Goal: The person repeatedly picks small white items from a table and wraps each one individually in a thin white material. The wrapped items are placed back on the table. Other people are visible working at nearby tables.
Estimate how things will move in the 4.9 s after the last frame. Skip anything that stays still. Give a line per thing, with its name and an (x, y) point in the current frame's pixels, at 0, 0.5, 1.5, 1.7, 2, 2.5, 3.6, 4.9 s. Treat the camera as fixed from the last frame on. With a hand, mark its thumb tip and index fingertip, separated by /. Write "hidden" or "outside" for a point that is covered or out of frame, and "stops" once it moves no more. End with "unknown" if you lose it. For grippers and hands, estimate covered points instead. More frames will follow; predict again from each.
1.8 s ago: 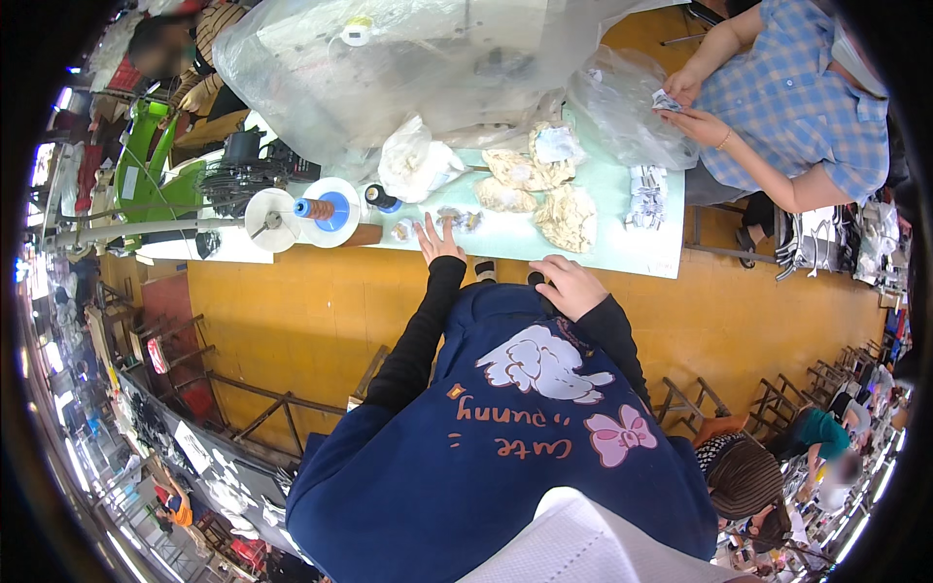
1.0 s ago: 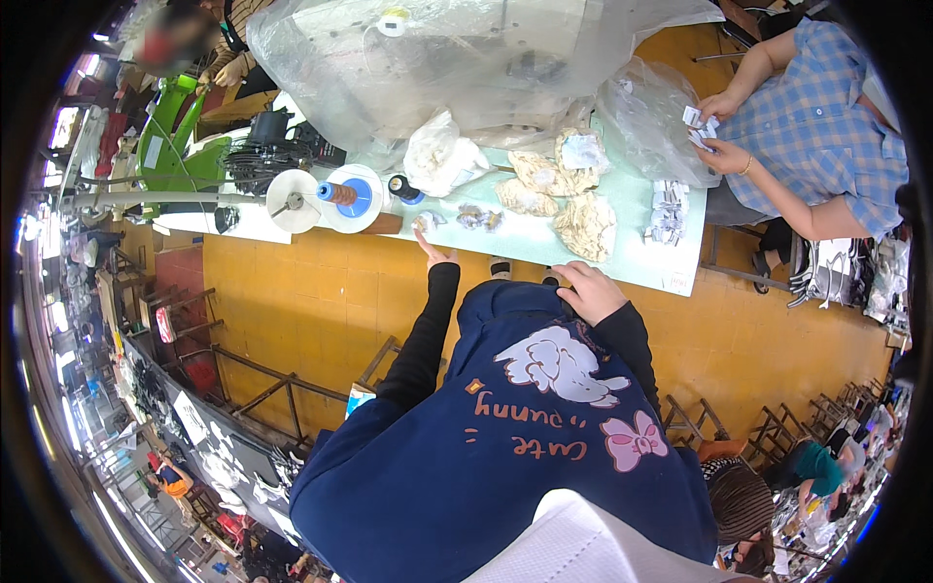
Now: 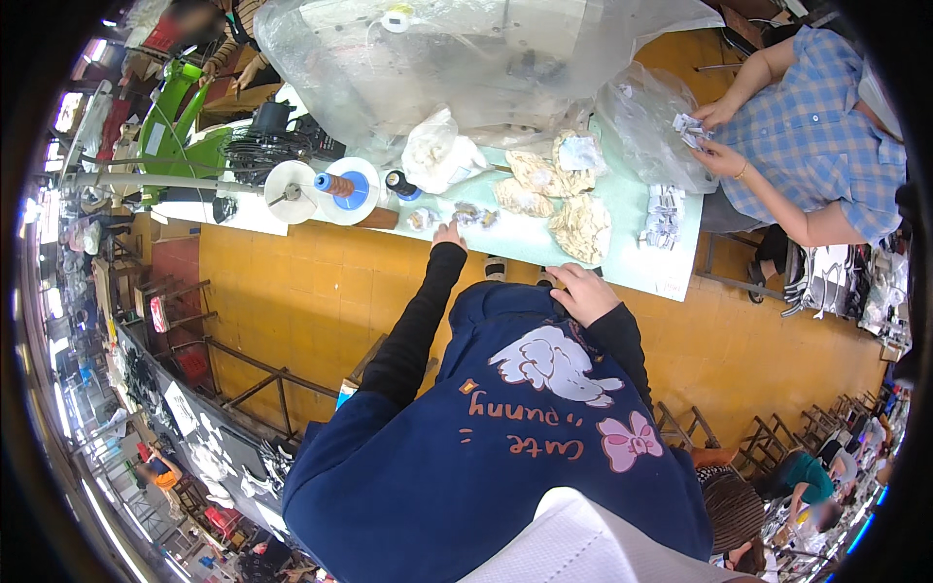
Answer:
small banded bundle of white labels: hidden hidden hidden hidden hidden (640, 239) (567, 232) (533, 208)
left hand: (459, 239)/(456, 212) (460, 223)/(464, 203) (477, 253)/(471, 238) (484, 234)/(488, 215) (474, 218)/(478, 207) (494, 274)/(492, 258) (567, 251)/(569, 231) (528, 229)/(530, 208)
right hand: (553, 293)/(552, 271) (561, 295)/(560, 272) (553, 293)/(551, 271) (552, 295)/(552, 273) (575, 296)/(576, 276) (621, 252)/(627, 238) (589, 257)/(591, 243) (557, 241)/(557, 234)

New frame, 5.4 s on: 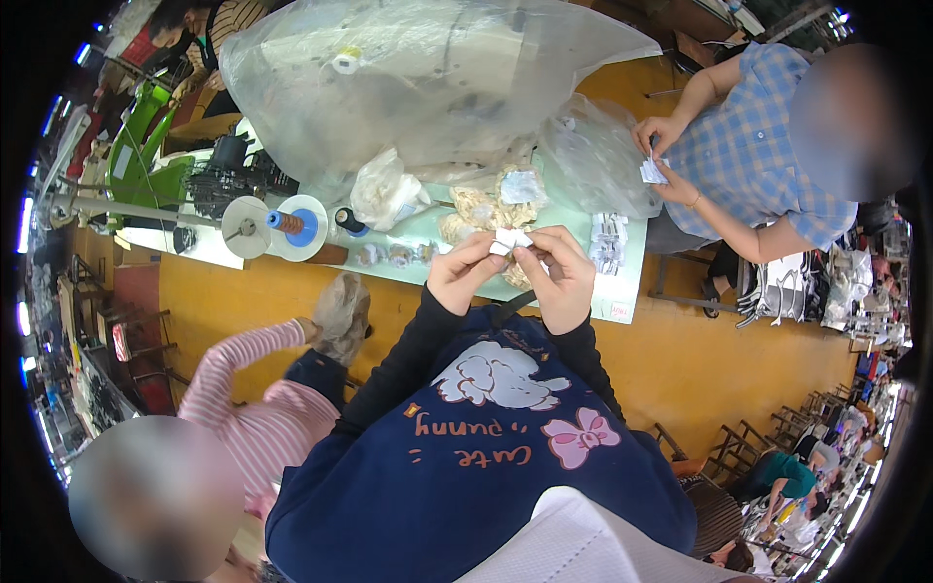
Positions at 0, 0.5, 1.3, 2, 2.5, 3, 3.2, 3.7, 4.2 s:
small banded bundle of white labels: (509, 240) (504, 244) (503, 255) (495, 273) (498, 282) (496, 286) (497, 289) (499, 295) (497, 297)
left hand: (497, 259)/(505, 232) (510, 263)/(512, 241) (508, 273)/(515, 264) (504, 289)/(508, 284) (506, 297)/(509, 295) (505, 302)/(508, 300) (504, 303)/(508, 303) (505, 309)/(507, 310) (500, 310)/(501, 305)
right hand: (517, 254)/(521, 240) (520, 260)/(521, 250) (522, 264)/(522, 240) (516, 273)/(513, 262) (518, 287)/(515, 278) (519, 288)/(514, 282) (519, 289)/(516, 284) (511, 298)/(517, 291) (508, 303)/(509, 292)

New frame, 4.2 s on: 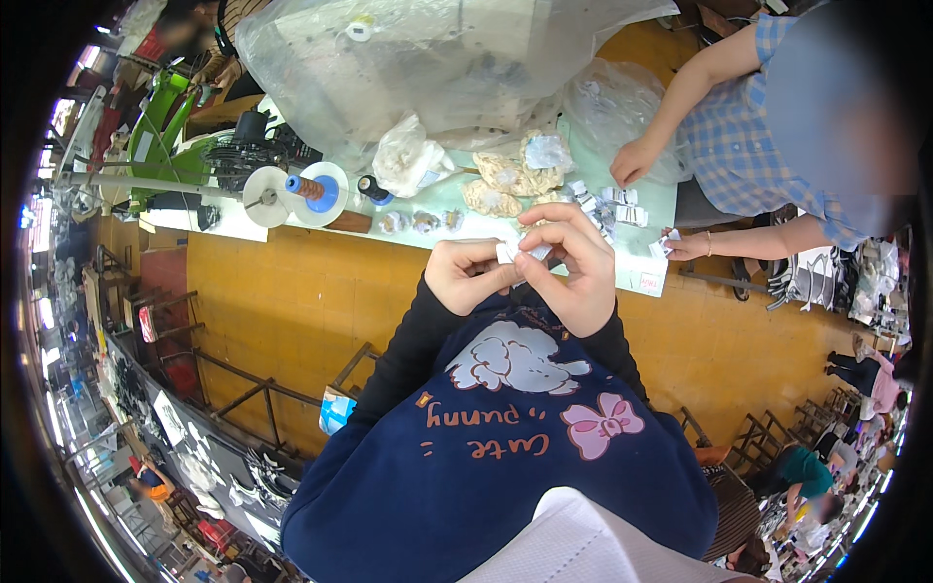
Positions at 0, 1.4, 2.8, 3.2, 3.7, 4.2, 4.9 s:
small banded bundle of white labels: (516, 252) (594, 228) (503, 222) (533, 226) (509, 235) (454, 265) (392, 219)
left hand: (519, 267)/(521, 262) (483, 243)/(491, 225) (493, 217)/(497, 218) (507, 241)/(515, 233) (501, 259)/(504, 252) (483, 295)/(491, 285) (409, 225)/(399, 226)
right hand: (526, 257)/(527, 245) (524, 253)/(528, 247) (554, 257)/(555, 248) (531, 246)/(519, 231) (511, 253)/(508, 248) (500, 285)/(508, 281) (554, 274)/(558, 258)

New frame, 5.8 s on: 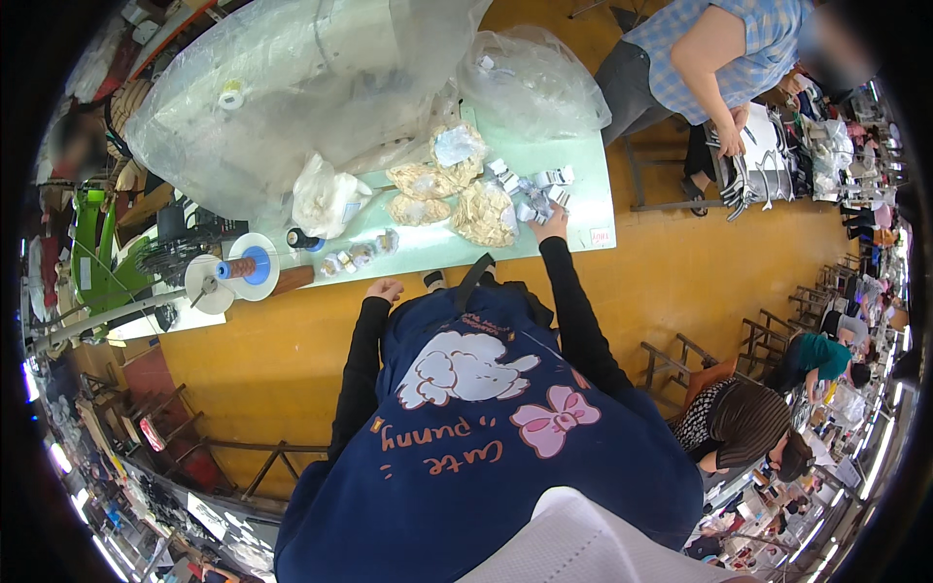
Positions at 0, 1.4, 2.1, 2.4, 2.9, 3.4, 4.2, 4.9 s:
thick bundle of white printed labels: (541, 210) (481, 226) (466, 251) (471, 241) (451, 241) (437, 268) stops
left hand: (399, 281)/(397, 284) (476, 252)/(448, 194) (470, 270)/(456, 223) (445, 244)/(435, 220) (447, 246)/(461, 235) (455, 279)/(452, 247) (458, 274)/(440, 237) (452, 268)/(431, 234)
right hand: (528, 220)/(551, 204) (500, 244)/(501, 222) (488, 269)/(485, 260) (481, 254)/(487, 232) (467, 270)/(470, 254) (469, 264)/(458, 249) (471, 262)/(468, 228) (478, 253)/(473, 224)

